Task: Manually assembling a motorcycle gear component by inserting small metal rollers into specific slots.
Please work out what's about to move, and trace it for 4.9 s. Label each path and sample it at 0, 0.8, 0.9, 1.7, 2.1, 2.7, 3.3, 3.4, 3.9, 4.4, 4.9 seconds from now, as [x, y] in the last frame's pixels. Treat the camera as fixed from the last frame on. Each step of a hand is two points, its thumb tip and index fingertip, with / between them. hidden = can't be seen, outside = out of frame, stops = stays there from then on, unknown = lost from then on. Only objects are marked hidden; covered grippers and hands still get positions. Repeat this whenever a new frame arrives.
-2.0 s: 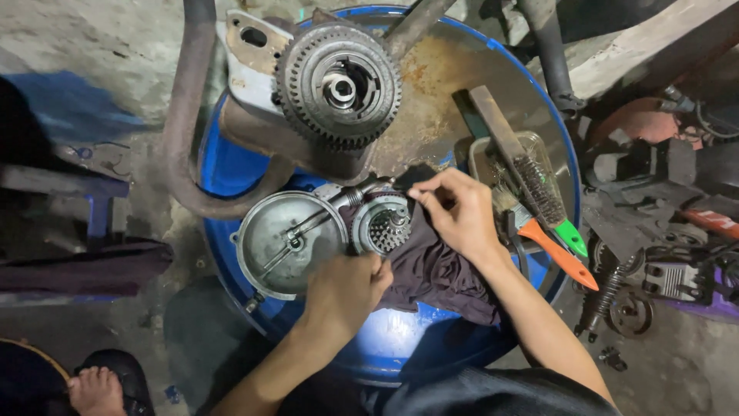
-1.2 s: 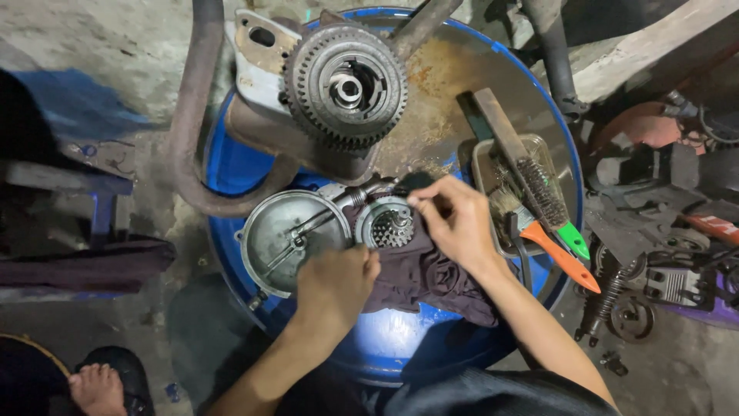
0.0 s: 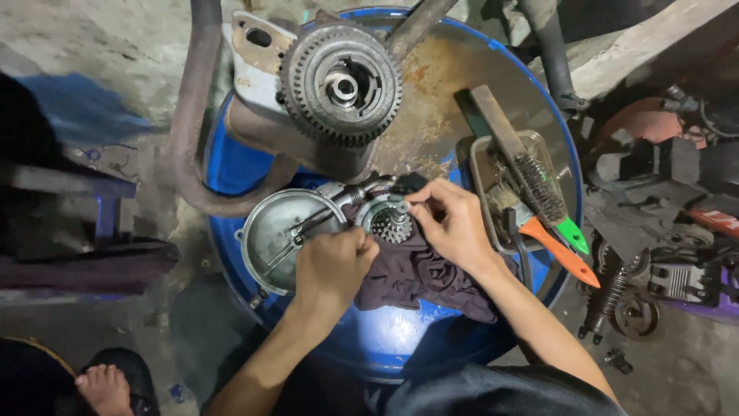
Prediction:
dark purple cloth rag: [425, 275] [441, 272] [434, 268] [426, 270] [422, 271] [429, 270] [422, 271] [422, 270] [432, 268] [423, 273] [431, 268]
left hand: [371, 246]/[355, 259] [399, 275]/[378, 291] [394, 261]/[370, 281] [376, 248]/[358, 263] [373, 245]/[360, 260] [377, 262]/[357, 278] [357, 256]/[340, 274] [363, 261]/[350, 276] [381, 268]/[369, 280] [356, 253]/[347, 274] [374, 269]/[362, 280]
right hand: [405, 206]/[408, 202] [419, 198]/[422, 194] [418, 192]/[422, 190] [417, 189]/[423, 190] [416, 191]/[422, 192] [417, 191]/[420, 190] [411, 206]/[410, 206] [414, 199]/[416, 200] [421, 189]/[426, 189] [413, 198]/[417, 196] [419, 190]/[425, 188]

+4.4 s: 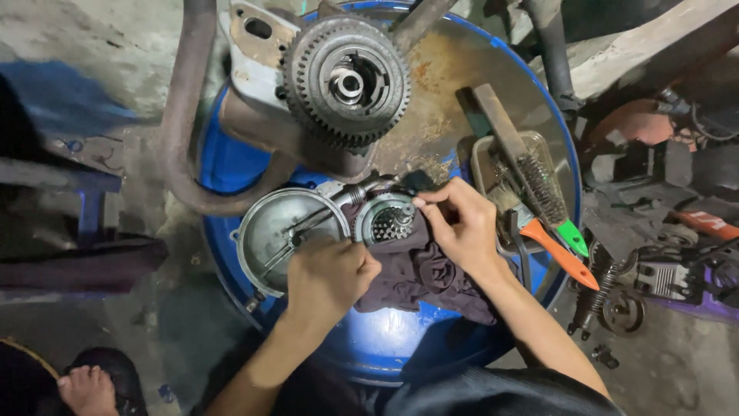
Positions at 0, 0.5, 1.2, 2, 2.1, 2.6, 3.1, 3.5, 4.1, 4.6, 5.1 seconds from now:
left hand: [357, 255]/[347, 277] [375, 272]/[363, 283] [382, 271]/[372, 284] [383, 275]/[366, 302] [382, 275]/[371, 295] [381, 273]/[371, 272] [386, 265]/[377, 273] [372, 258]/[361, 271] [375, 264]/[360, 286] [377, 262]/[358, 281] [380, 278]/[366, 273]
right hand: [415, 199]/[421, 197] [422, 191]/[428, 189] [422, 195]/[427, 191] [417, 208]/[420, 208] [418, 204]/[421, 206] [432, 188]/[437, 191] [419, 192]/[425, 192] [414, 204]/[421, 202] [419, 202]/[416, 200] [419, 203]/[419, 202] [428, 199]/[434, 202]

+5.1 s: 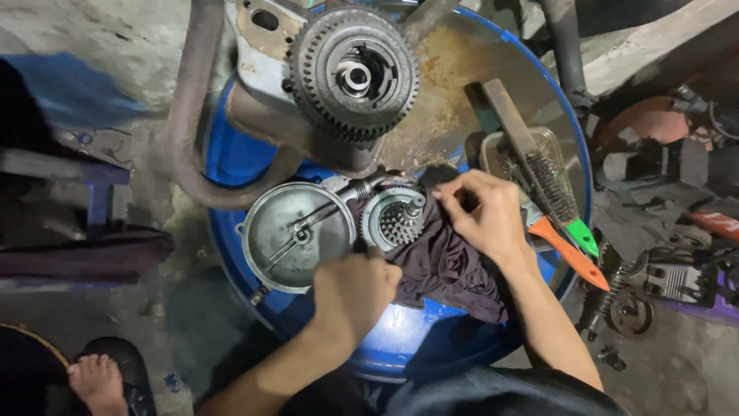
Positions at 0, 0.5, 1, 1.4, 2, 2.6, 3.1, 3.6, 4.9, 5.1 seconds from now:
dark purple cloth rag: [445, 268] [444, 268] [448, 271] [452, 272] [451, 269] [470, 275] [431, 278] [429, 274] [424, 270] [420, 266]
left hand: [386, 273]/[371, 268] [388, 270]/[375, 273] [389, 269]/[378, 270] [394, 273]/[387, 279] [410, 257]/[404, 265] [439, 287]/[425, 297] [388, 250]/[381, 264] [398, 238]/[402, 229] [383, 228]/[382, 224] [382, 219]/[380, 218]
right hand: [436, 194]/[442, 197] [439, 193]/[440, 194] [422, 184]/[431, 186] [408, 178]/[415, 180] [443, 166]/[448, 162] [485, 192]/[483, 189] [443, 230]/[444, 217] [420, 240]/[428, 236] [422, 224]/[426, 222] [427, 221]/[428, 216]

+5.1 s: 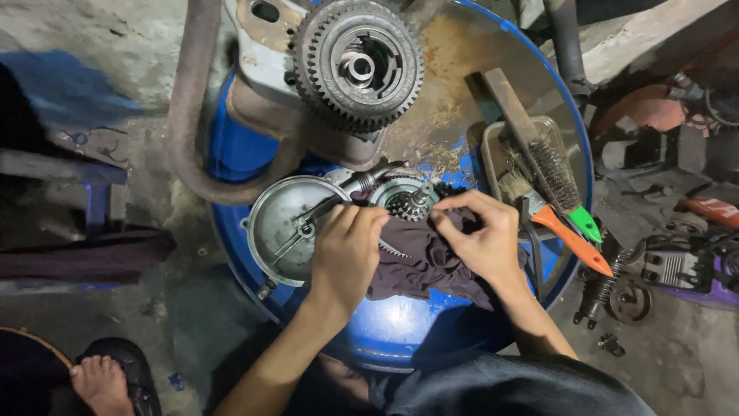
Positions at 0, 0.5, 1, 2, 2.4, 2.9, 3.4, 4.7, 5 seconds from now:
left hand: [387, 213]/[384, 212] [394, 226]/[398, 223] [384, 215]/[380, 218] [389, 214]/[384, 218] [389, 212]/[383, 217] [380, 209]/[377, 214] [388, 214]/[380, 218] [386, 217]/[379, 224] [379, 209]/[377, 216]
right hand: [431, 213]/[432, 208] [441, 205]/[444, 203] [442, 209]/[440, 207] [448, 201]/[448, 204] [446, 205]/[451, 210] [434, 215]/[439, 219] [444, 201]/[446, 205] [449, 204]/[449, 205] [440, 208]/[447, 212]

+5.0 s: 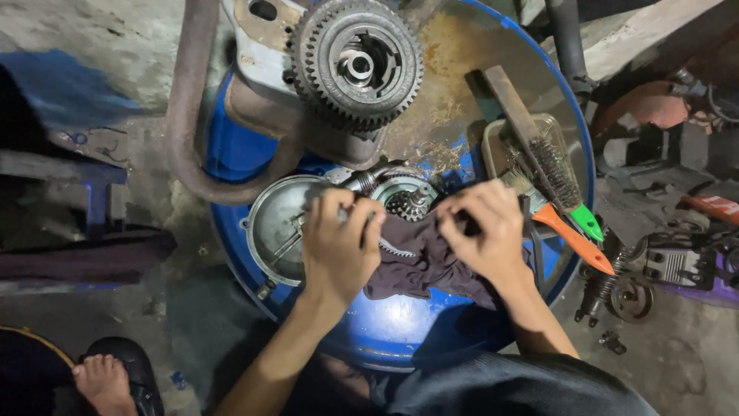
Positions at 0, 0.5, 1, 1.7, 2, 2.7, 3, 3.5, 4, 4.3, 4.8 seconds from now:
left hand: [378, 210]/[376, 216] [380, 212]/[376, 220] [377, 209]/[376, 216] [387, 215]/[382, 223] [389, 215]/[385, 219] [388, 215]/[382, 220] [381, 213]/[379, 215] [387, 214]/[384, 210] [385, 218]/[387, 222] [393, 228]/[388, 226] [394, 223]/[385, 228]
right hand: [440, 208]/[447, 212] [442, 206]/[446, 210] [436, 211]/[443, 213] [448, 202]/[450, 205] [446, 203]/[452, 208] [449, 201]/[451, 202] [446, 203]/[449, 206] [440, 210]/[441, 208] [441, 212]/[441, 210] [442, 223]/[440, 227] [436, 214]/[436, 223]

